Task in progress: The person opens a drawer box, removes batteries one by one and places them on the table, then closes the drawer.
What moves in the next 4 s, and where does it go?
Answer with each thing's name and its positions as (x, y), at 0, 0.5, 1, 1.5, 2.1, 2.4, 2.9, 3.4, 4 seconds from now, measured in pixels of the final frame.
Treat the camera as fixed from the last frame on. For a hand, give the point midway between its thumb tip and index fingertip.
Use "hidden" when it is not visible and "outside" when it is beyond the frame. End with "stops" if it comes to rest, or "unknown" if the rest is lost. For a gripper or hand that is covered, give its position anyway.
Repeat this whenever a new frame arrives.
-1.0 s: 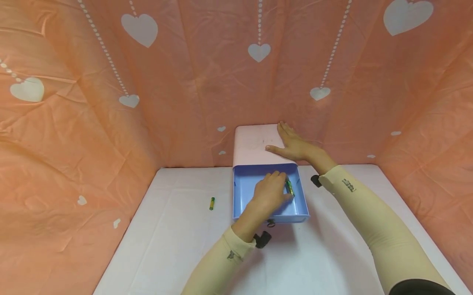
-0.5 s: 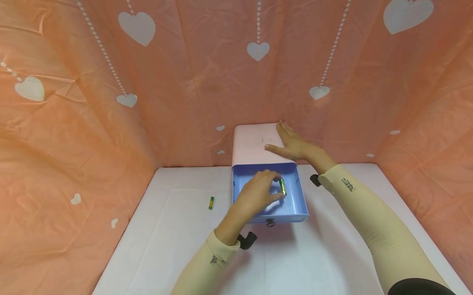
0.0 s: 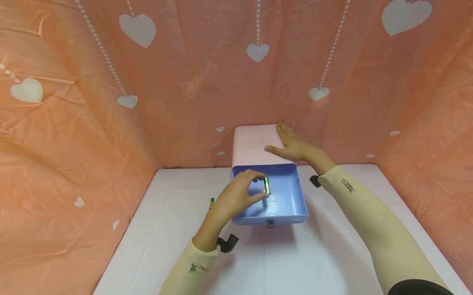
green and gold battery: (267, 186) (245, 184) (230, 185) (217, 186) (208, 194) (206, 198) (207, 202) stops
left hand: (264, 188) (242, 186) (227, 187) (214, 188) (204, 195) (204, 198) (204, 204) stops

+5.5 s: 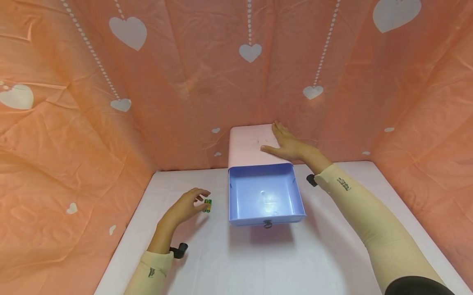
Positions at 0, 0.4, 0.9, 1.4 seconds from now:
left hand: (206, 200) (208, 199) (216, 201) (230, 212)

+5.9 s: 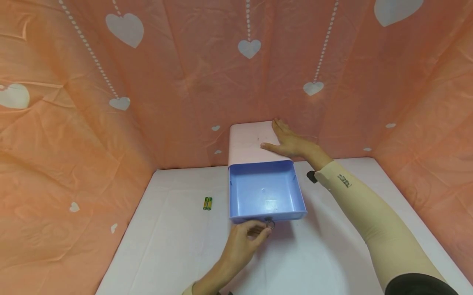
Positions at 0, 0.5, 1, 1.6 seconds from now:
left hand: (269, 230) (267, 227) (266, 221) (266, 210)

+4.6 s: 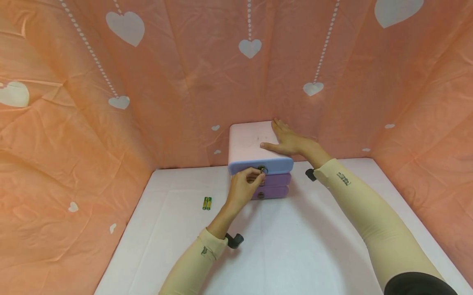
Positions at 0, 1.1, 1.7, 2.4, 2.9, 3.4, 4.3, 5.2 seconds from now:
left hand: (262, 175) (256, 189) (256, 190) (259, 191) stops

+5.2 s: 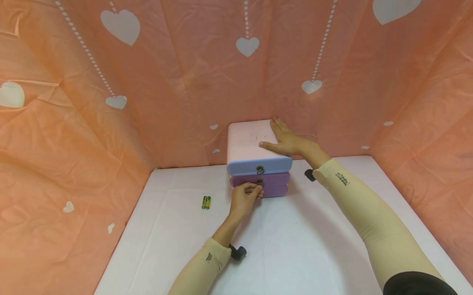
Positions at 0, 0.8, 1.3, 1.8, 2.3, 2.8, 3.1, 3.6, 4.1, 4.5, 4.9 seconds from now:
purple plastic drawer: (259, 180) (260, 181) (260, 182) (261, 183) (260, 185) (260, 187) (261, 188) (261, 190) (261, 191) stops
left hand: (259, 188) (258, 189) (259, 190) (260, 194) (260, 198) (259, 203) (259, 206) (260, 209) (260, 212) (260, 216) (260, 220)

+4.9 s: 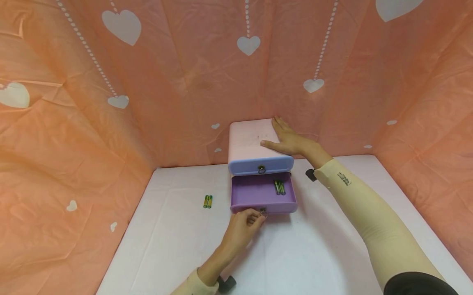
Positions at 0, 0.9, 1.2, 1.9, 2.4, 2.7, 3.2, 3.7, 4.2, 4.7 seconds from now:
left hand: (262, 219) (263, 226) (264, 228) (265, 233) (266, 235) (265, 235) (265, 236) (265, 236) (263, 236) (267, 240)

